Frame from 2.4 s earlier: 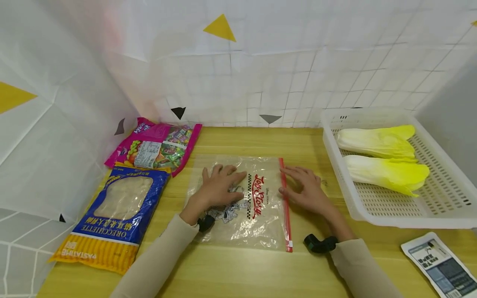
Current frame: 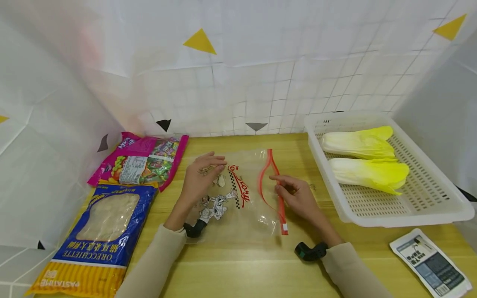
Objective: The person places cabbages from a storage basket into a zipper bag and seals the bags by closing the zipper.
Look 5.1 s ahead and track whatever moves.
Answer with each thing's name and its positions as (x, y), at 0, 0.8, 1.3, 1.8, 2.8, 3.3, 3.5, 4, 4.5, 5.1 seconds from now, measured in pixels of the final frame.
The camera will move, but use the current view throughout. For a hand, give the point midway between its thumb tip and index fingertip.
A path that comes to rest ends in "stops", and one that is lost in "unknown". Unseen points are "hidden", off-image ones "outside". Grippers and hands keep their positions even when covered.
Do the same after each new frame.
right hand: (278, 183) (280, 181) (283, 174) (300, 158) (363, 150) (370, 164) (372, 168) (376, 167) (379, 162) (391, 151)

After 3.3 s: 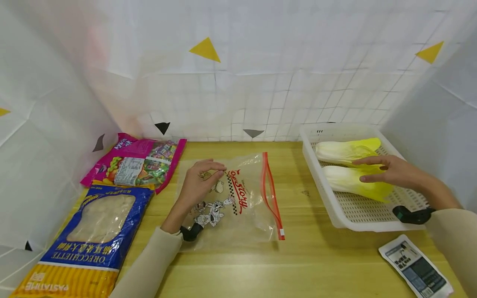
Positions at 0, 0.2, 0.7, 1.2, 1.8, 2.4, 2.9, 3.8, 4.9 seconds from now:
clear Toy Story zipper bag with red seal: (228, 200) (228, 200) (228, 201) (227, 200) (225, 198) (224, 196) (223, 194) (222, 192) (218, 188)
yellow-white napa cabbage: (358, 181) (358, 181) (357, 183) (358, 180) (363, 173) (364, 157) (349, 154) (298, 165) (249, 180)
left hand: (229, 171) (229, 170) (228, 171) (227, 170) (226, 168) (223, 166) (222, 165) (222, 164) (220, 160)
right hand: (361, 172) (362, 175) (366, 175) (368, 170) (380, 160) (388, 145) (369, 141) (314, 152) (264, 169)

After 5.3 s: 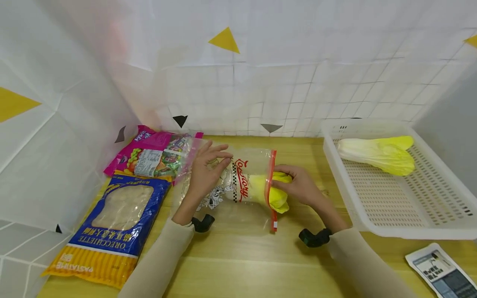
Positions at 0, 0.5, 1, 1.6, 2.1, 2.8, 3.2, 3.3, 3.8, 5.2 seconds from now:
yellow-white napa cabbage: (251, 189) (253, 189) (246, 191) (229, 191) stops
left hand: (236, 157) (235, 157) (238, 159) (233, 155) (234, 155) (225, 151) stops
right hand: (273, 178) (279, 182) (274, 181) (262, 188) (261, 190) (263, 200) (262, 195) (263, 194) (274, 180) (351, 140)

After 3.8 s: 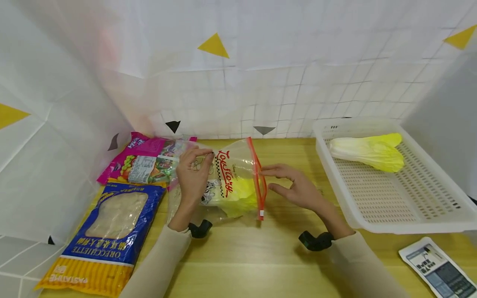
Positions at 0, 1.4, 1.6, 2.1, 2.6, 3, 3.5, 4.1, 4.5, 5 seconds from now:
yellow-white napa cabbage: (368, 151) (368, 151) (368, 151) (368, 151) (368, 151) (365, 151) (363, 152) (360, 152) (362, 148) (364, 140)
right hand: (269, 182) (342, 139) (352, 137) (367, 136) (374, 141) (378, 143) (377, 145) (378, 142) (379, 139) (384, 131)

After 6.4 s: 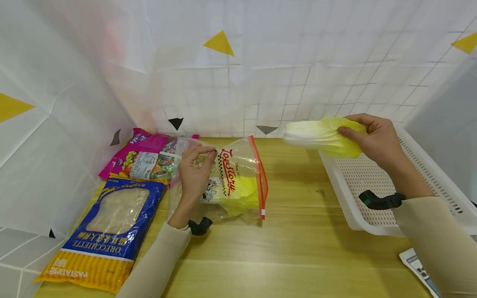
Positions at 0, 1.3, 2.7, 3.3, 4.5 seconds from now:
yellow-white napa cabbage: (226, 193) (226, 193) (226, 193) (219, 187) (215, 195)
yellow-white napa cabbage: (325, 136) (275, 163) (247, 169) (245, 162) (234, 171)
right hand: (344, 126) (290, 151) (266, 159) (266, 151) (263, 162)

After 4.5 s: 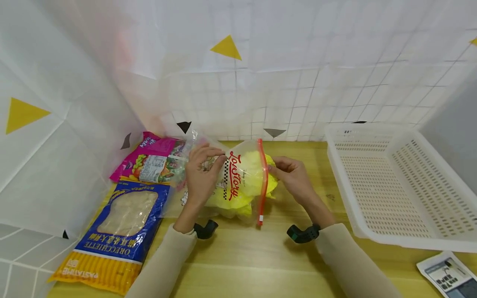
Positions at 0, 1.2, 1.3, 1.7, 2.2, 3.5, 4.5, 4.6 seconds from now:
clear Toy Story zipper bag with red seal: (219, 179) (218, 173) (218, 173) (217, 171) (216, 171) (235, 170) (252, 186) (251, 188)
yellow-white napa cabbage: (222, 198) (220, 191) (220, 191) (220, 190) (220, 189) (246, 182) (270, 183) (269, 184)
yellow-white napa cabbage: (241, 174) (228, 167) (228, 167) (227, 164) (226, 163) (232, 160) (237, 174) (237, 176)
left hand: (230, 155) (227, 152) (226, 152) (224, 151) (220, 149) (220, 150) (214, 149) (213, 147)
right hand: (271, 165) (266, 157) (268, 159) (273, 171) (271, 190) (288, 166) (303, 148) (303, 148)

